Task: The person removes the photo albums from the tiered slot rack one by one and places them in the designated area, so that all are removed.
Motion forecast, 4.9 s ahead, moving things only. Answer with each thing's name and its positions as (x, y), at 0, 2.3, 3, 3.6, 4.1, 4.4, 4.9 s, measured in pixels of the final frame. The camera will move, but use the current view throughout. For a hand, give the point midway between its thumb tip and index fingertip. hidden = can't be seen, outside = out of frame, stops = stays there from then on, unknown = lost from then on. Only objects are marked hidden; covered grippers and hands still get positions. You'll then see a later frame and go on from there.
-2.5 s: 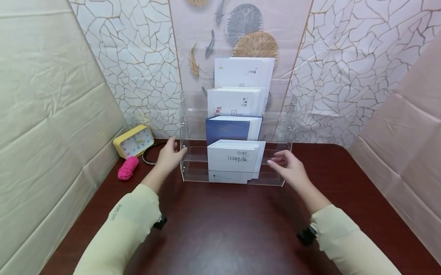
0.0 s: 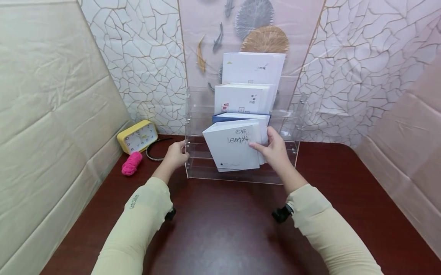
white photo album with black lettering: (235, 146) (330, 169) (329, 168) (328, 169) (328, 169) (331, 166) (331, 166)
right hand: (257, 138) (348, 179) (341, 183) (339, 187) (338, 176) (336, 140) (278, 129)

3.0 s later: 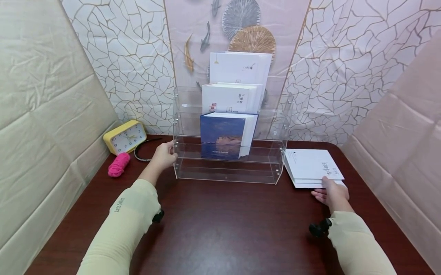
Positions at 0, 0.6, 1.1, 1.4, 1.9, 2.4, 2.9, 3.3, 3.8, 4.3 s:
blue photo album: (227, 136) (227, 136) (227, 136) (227, 136) (227, 136) (225, 137) (221, 134) (211, 130) (216, 126) (236, 117)
right hand: (327, 181) (326, 185) (324, 174) (321, 139) (266, 129) (249, 139) (244, 132) (236, 126) (242, 122) (260, 113)

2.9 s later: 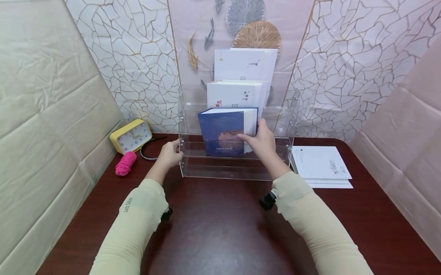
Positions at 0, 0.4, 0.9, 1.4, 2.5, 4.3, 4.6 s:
blue photo album: (228, 133) (218, 129) (223, 126) (242, 115) hidden (332, 226) (330, 226)
right hand: (250, 130) (241, 124) (247, 120) (266, 111) unknown

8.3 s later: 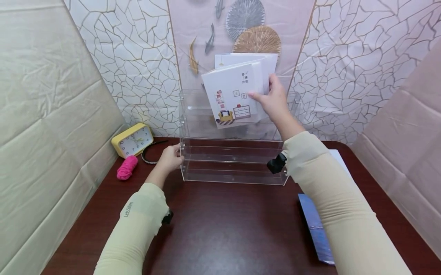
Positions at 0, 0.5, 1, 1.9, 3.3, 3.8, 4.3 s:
white photo album with living room drawing: (235, 92) (247, 86) (255, 87) (272, 142) (268, 217) stops
right hand: (259, 88) (269, 81) (277, 81) (297, 137) (288, 207) stops

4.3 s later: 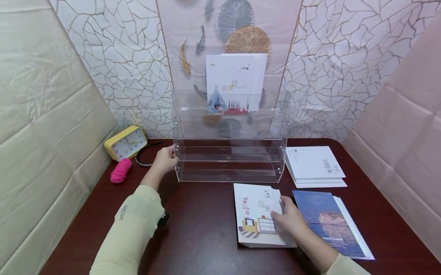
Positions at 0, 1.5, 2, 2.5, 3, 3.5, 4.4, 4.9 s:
white photo album with tent drawing: (236, 84) (235, 85) (233, 83) (216, 73) (215, 72) (225, 49) (228, 117) (210, 198)
right hand: (281, 203) (258, 81) (258, 76) (238, 62) (239, 67) (249, 53) (249, 117) (227, 189)

